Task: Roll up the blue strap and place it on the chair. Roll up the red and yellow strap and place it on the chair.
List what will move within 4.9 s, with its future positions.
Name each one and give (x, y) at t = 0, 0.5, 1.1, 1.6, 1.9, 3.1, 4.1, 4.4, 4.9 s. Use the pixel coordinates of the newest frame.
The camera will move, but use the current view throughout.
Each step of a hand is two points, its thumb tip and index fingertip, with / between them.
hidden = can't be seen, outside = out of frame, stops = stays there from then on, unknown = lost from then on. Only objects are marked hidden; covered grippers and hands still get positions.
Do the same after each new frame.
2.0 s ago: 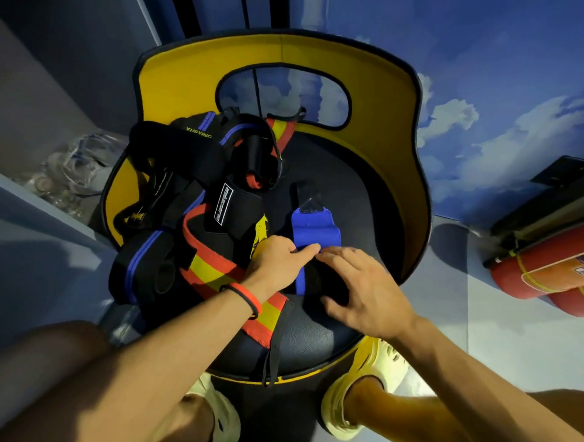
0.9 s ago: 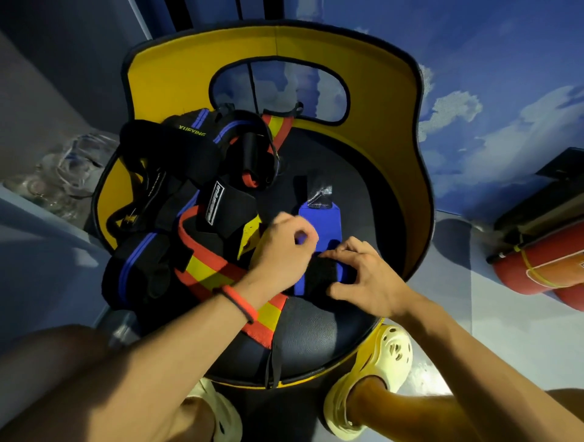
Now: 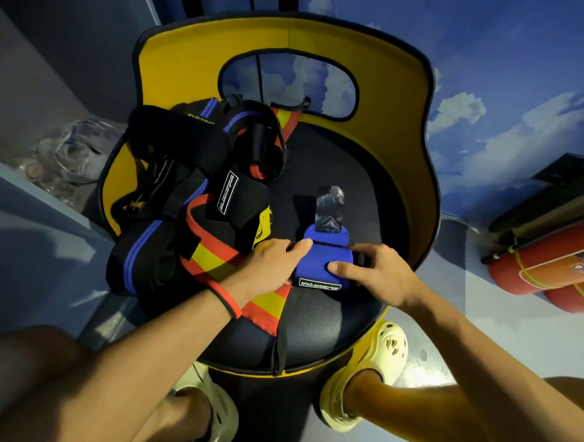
blue strap: (324, 260) (325, 259) (332, 249) (324, 254) (332, 234) (376, 191) (408, 182) stops
black wrap with white label: (239, 198) (239, 198) (239, 198) (239, 198) (239, 198) (239, 198) (239, 198) (244, 198) (299, 180)
left hand: (308, 238)/(297, 265) (322, 267)/(319, 237) (317, 241)/(306, 238) (323, 233)/(330, 235) (330, 222)/(316, 215) (317, 211)/(316, 202) (297, 172)/(305, 168) (230, 176)/(244, 155) (195, 222)/(208, 220)
right hand: (330, 265)/(331, 256) (333, 241)/(355, 248) (329, 260)/(341, 226) (327, 249)/(321, 243) (328, 245)/(336, 214) (375, 204)/(377, 165) (304, 210)/(307, 186) (260, 218)/(255, 162) (317, 170)/(318, 162)

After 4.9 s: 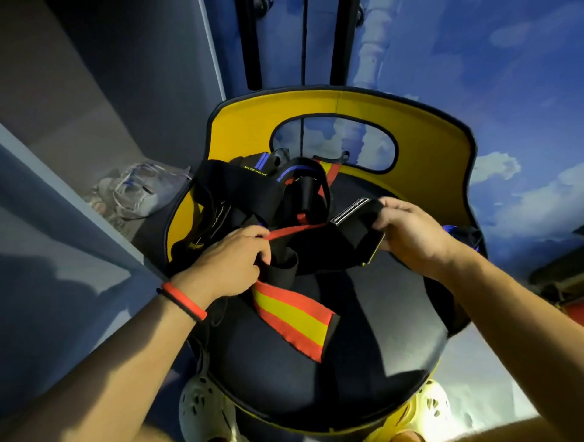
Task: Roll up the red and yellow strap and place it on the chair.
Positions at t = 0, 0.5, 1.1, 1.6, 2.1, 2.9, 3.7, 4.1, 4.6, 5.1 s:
red and yellow strap: (285, 310) (366, 248) (345, 258) (361, 281) (370, 274) (376, 280) (393, 268) (388, 256) (398, 273) (392, 279)
black wrap with white label: (351, 232) (370, 196) (336, 184) (309, 278) (240, 236) (264, 234) stops
left hand: (251, 267)/(264, 266) (303, 238)/(315, 227) (309, 211)/(312, 187) (314, 209)/(331, 208) (204, 179)/(189, 159) (280, 216)/(273, 219) (356, 232)/(364, 198) (364, 244)/(360, 235) (363, 261)/(357, 240) (359, 252)/(372, 240)
right hand: (373, 227)/(374, 219) (369, 179)/(388, 195) (347, 197)/(339, 186) (329, 223)/(340, 222) (417, 181)/(412, 193) (405, 193)/(386, 223) (385, 231)/(387, 228) (397, 316)/(375, 288) (394, 323)/(376, 313) (394, 346)/(365, 331)

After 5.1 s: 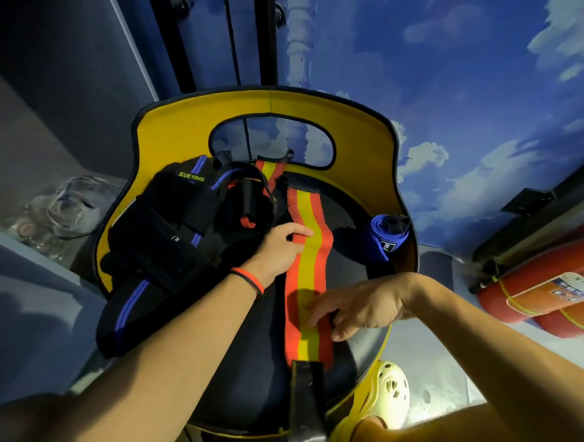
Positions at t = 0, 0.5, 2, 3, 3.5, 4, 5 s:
red and yellow strap: (308, 273) (295, 263) (283, 253) (283, 253) (283, 253) (311, 191) (264, 188)
red and yellow strap: (269, 172) (269, 172) (261, 184) (262, 252) (277, 281) (289, 296) (296, 279)
black strap with blue stripes: (224, 175) (224, 175) (207, 186) (216, 192) stops
left hand: (301, 249)/(313, 236) (289, 225)/(300, 210) (198, 192)/(222, 178) (264, 220)/(259, 197) (279, 234)/(280, 189) (285, 225)/(291, 226) (262, 166)/(262, 168)
right hand: (330, 338)/(306, 326) (308, 256)/(291, 234) (237, 207)/(240, 212) (288, 306)/(270, 301) (289, 241)/(302, 248) (321, 223)/(320, 226) (308, 187)/(311, 203)

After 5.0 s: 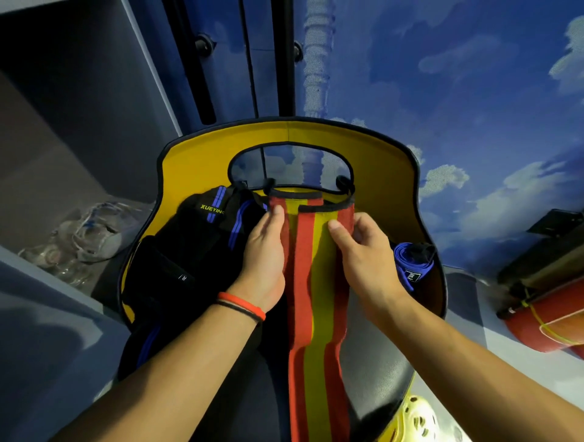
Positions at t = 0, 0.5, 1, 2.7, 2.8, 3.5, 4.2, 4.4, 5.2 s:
red and yellow strap: (290, 228) (294, 292) (301, 304) (278, 224) (280, 236) (317, 270) (332, 293) (331, 296) (327, 324)
red and yellow strap: (320, 314) (320, 315) (313, 316) (291, 218) (293, 231) (316, 269) (329, 292) (328, 294) (328, 305)
right hand: (331, 220)/(334, 236) (332, 203)/(330, 222) (313, 220)/(325, 219) (305, 183)/(285, 191) (298, 195)/(284, 204) (341, 312)/(328, 297) (337, 368)/(333, 359) (344, 396)/(340, 350) (346, 410)/(347, 395)

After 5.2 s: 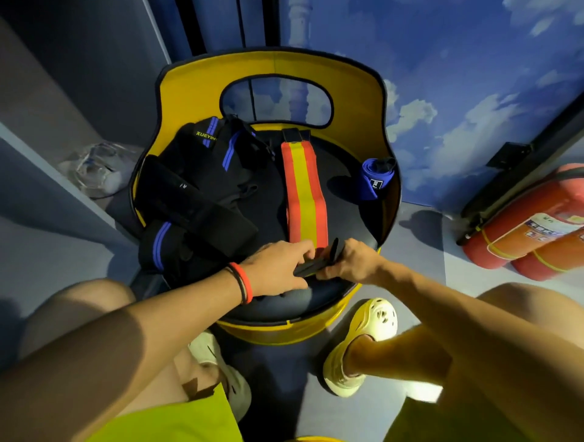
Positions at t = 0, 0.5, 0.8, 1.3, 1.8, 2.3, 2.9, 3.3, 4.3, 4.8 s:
red and yellow strap: (303, 200) (303, 209) (302, 207) (304, 206) (304, 204) (303, 207) (303, 206) (302, 208) (301, 204) (307, 212)
red and yellow strap: (306, 200) (306, 209) (305, 207) (307, 206) (306, 204) (307, 207) (306, 206) (305, 208) (304, 204) (310, 212)
left hand: (307, 282)/(311, 260) (301, 275)/(308, 260) (300, 272)/(301, 263) (302, 266)/(303, 259) (299, 270)/(297, 262) (304, 274)/(305, 264) (301, 278)/(302, 260) (303, 274)/(302, 268) (300, 254)/(294, 249) (302, 254)/(290, 253)
right hand: (319, 277)/(320, 269) (321, 277)/(317, 263) (321, 268)/(314, 259) (322, 270)/(317, 265) (327, 276)/(322, 252) (323, 281)/(323, 263) (321, 274)/(315, 257) (321, 274)/(316, 264) (317, 248)/(317, 243) (325, 270)/(321, 251)

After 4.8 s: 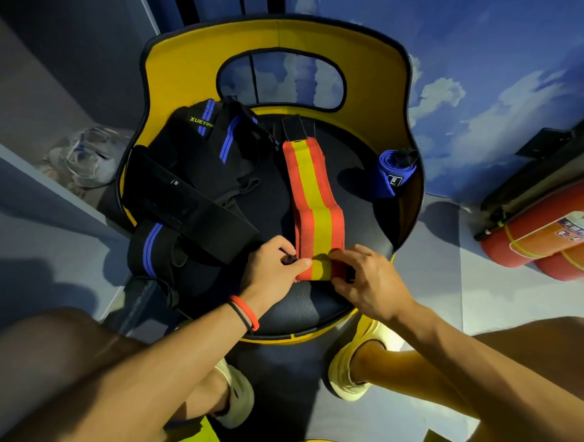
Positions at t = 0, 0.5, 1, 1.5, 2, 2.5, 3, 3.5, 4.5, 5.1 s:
red and yellow strap: (315, 213) (313, 206) (312, 206) (314, 213) (313, 209) (319, 201) (333, 196) (310, 200) (308, 196) (318, 210)
red and yellow strap: (318, 213) (314, 206) (314, 205) (314, 213) (313, 209) (314, 202) (328, 196) (305, 200) (307, 196) (313, 210)
left hand: (309, 260)/(295, 259) (310, 254)/(305, 254) (306, 247)/(297, 234) (307, 248)/(302, 252) (309, 231)/(297, 232) (307, 229)/(310, 219) (308, 216)/(315, 213) (301, 231)/(302, 221) (305, 234)/(299, 222) (303, 219)/(290, 235)
right hand: (335, 279)/(329, 257) (336, 249)/(342, 245) (330, 254)/(334, 234) (329, 255)/(332, 250) (329, 272)/(319, 248) (321, 252)/(320, 237) (318, 243)/(321, 240) (318, 243)/(310, 228) (317, 224)/(323, 220) (321, 239)/(336, 232)

